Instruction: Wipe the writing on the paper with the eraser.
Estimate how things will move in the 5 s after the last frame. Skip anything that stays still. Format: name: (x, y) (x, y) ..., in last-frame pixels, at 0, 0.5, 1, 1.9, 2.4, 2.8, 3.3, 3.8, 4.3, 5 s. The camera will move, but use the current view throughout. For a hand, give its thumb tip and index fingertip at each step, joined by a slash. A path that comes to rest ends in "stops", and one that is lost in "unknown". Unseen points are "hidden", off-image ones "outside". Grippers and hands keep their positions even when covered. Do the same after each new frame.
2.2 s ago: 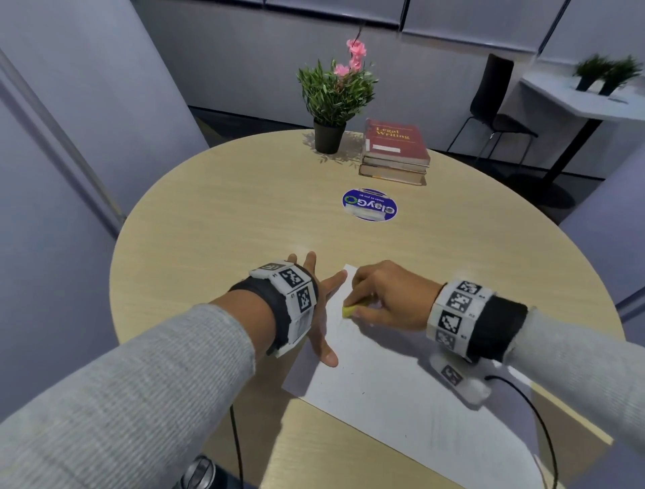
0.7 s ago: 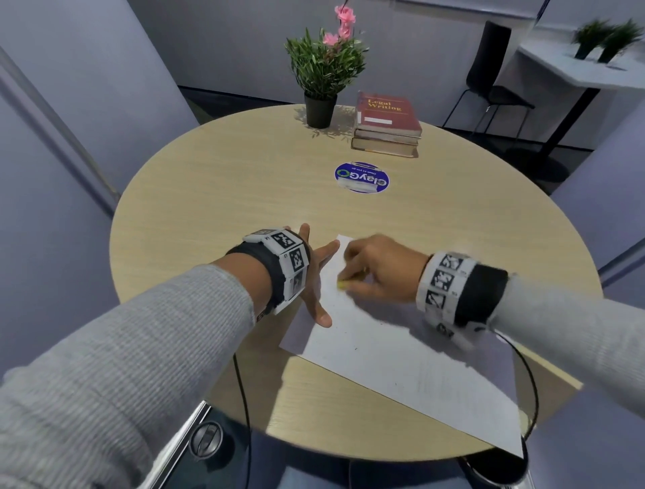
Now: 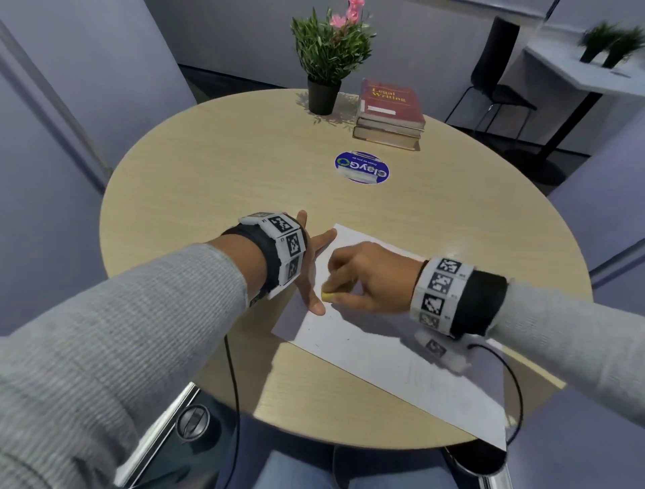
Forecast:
yellow eraser: (329, 297) (351, 253) (334, 293) (345, 256) (332, 252) (336, 280) (352, 270) (365, 246) (350, 273) (344, 295)
left hand: (319, 310)/(332, 225) (321, 309)/(333, 225) (322, 314)/(335, 226) (322, 312)/(334, 225) (319, 311)/(336, 227) (321, 313)/(334, 226) (322, 316)/(336, 226) (350, 309)/(350, 229) (348, 314)/(350, 228) (344, 315)/(349, 231)
right hand: (331, 301)/(326, 300) (348, 254)/(347, 250) (336, 296)/(329, 295) (344, 258)/(339, 254) (333, 252)/(330, 250) (339, 282)/(333, 279) (353, 270)/(345, 267) (364, 247)/(359, 240) (350, 275)/(345, 275) (347, 299)/(339, 297)

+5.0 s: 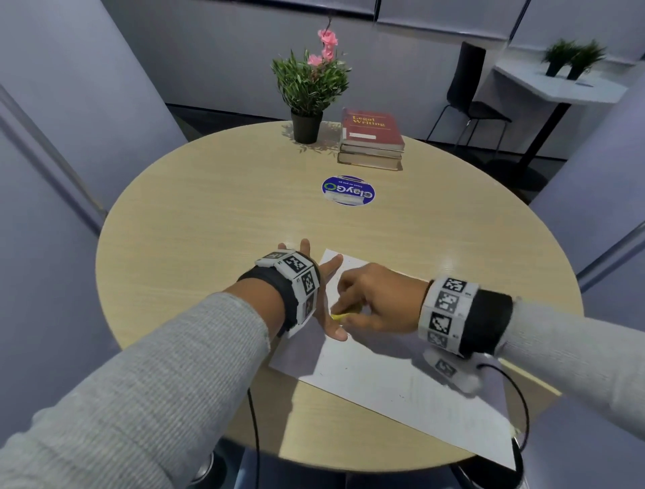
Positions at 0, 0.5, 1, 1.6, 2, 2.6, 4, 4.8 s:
yellow eraser: (339, 317) (358, 282) (353, 285) (356, 272) (361, 270) (359, 269) (346, 301) (351, 283)
white sheet of paper: (387, 354) (388, 353) (389, 354) (378, 352) stops
right hand: (342, 321)/(334, 319) (356, 284)/(352, 280) (350, 286)/(347, 283) (357, 274)/(350, 268) (363, 271)/(357, 263) (355, 271)/(352, 267) (343, 305)/(339, 305) (349, 283)/(346, 284)

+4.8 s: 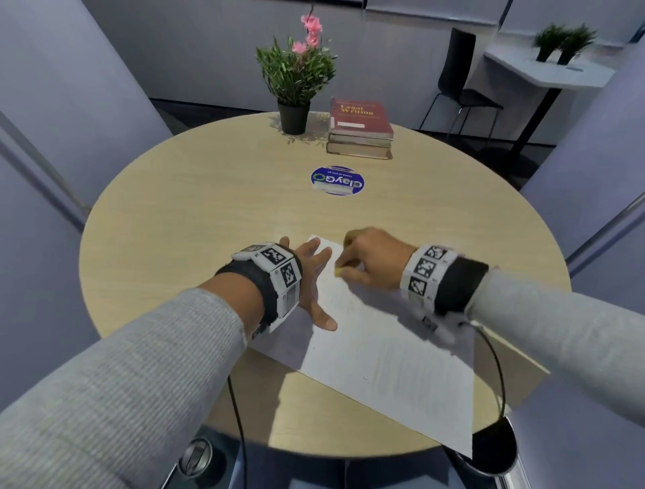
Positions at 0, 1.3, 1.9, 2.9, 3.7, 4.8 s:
yellow eraser: (340, 272) (349, 276) (342, 295) (360, 253) (359, 276) (353, 304)
left hand: (331, 322)/(329, 247) (335, 327)/(332, 247) (338, 329)/(332, 248) (334, 325)/(332, 247) (336, 329)/(343, 253) (347, 333)/(351, 254)
right hand: (337, 272)/(335, 274) (348, 276)/(343, 272) (341, 297)/(337, 294) (358, 252)/(356, 250) (358, 275)/(355, 276) (353, 308)/(349, 307)

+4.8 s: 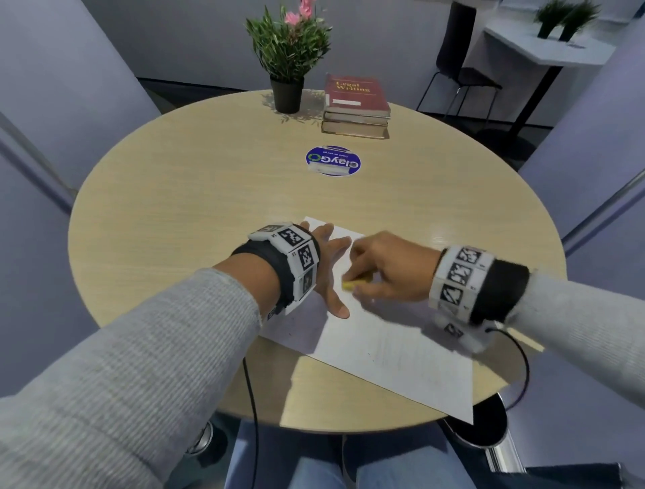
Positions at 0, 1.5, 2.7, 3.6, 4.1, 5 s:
yellow eraser: (350, 284) (343, 294) (366, 251) (358, 288) (360, 291) (361, 265)
left hand: (343, 313)/(347, 235) (340, 319)/(336, 243) (339, 315)/(336, 238) (336, 313)/(338, 233) (337, 316)/(335, 240) (336, 315)/(335, 238)
right hand: (350, 288)/(346, 288) (344, 297)/(338, 296) (363, 251)/(359, 248) (358, 289)/(354, 289) (362, 291)/(353, 289) (361, 263)/(358, 261)

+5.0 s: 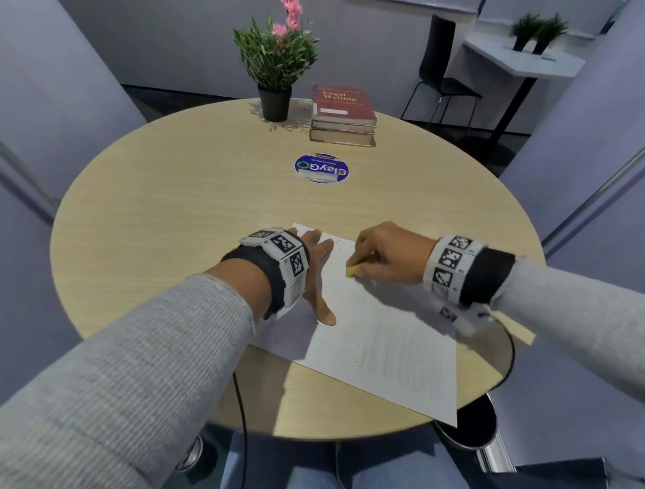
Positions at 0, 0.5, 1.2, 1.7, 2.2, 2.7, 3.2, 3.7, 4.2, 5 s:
yellow eraser: (352, 271) (361, 278) (371, 269) (367, 268) (349, 289) (363, 270) (350, 309) (369, 277) (350, 295) (365, 308)
left hand: (328, 321)/(325, 244) (327, 320)/(327, 242) (358, 319)/(337, 254) (361, 323)/(342, 245) (360, 323)/(342, 245) (361, 327)/(340, 245) stops
right hand: (352, 270)/(348, 268) (359, 279)/(354, 276) (371, 268)/(365, 266) (363, 270)/(358, 266) (351, 292)/(347, 293) (360, 271)/(354, 268) (351, 314)/(345, 314) (366, 281)/(359, 275) (351, 297)/(343, 293) (361, 317)/(354, 316)

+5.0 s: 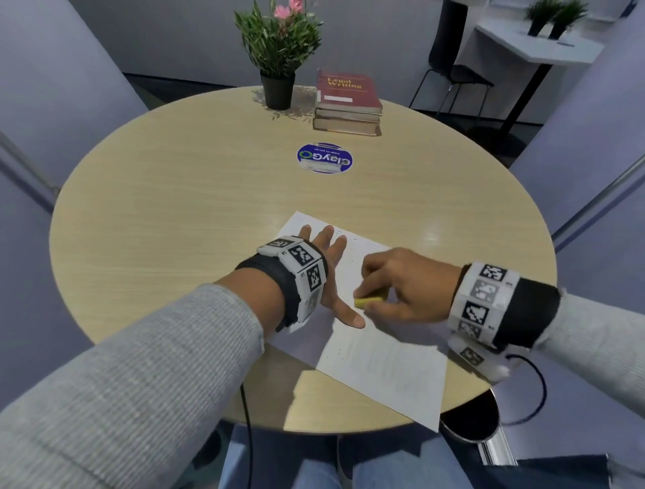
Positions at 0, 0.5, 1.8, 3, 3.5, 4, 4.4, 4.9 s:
yellow eraser: (366, 301) (375, 265) (370, 262) (381, 265) (357, 272) (345, 283) (352, 261) (346, 287)
white sheet of paper: (353, 314) (353, 314) (334, 314) (329, 274) (327, 267) stops
left hand: (360, 321)/(340, 236) (362, 323)/(341, 236) (365, 320)/(352, 251) (350, 325)/(322, 267) (321, 319)/(336, 252) (318, 307)/(332, 250) (318, 308)/(325, 252) (317, 307)/(324, 253)
right hand: (362, 311)/(355, 309) (375, 265)/(369, 262) (370, 260)/(362, 257) (373, 274)/(377, 264) (350, 275)/(355, 269) (337, 287)/(339, 281) (343, 266)/(347, 259) (337, 295)/(340, 288)

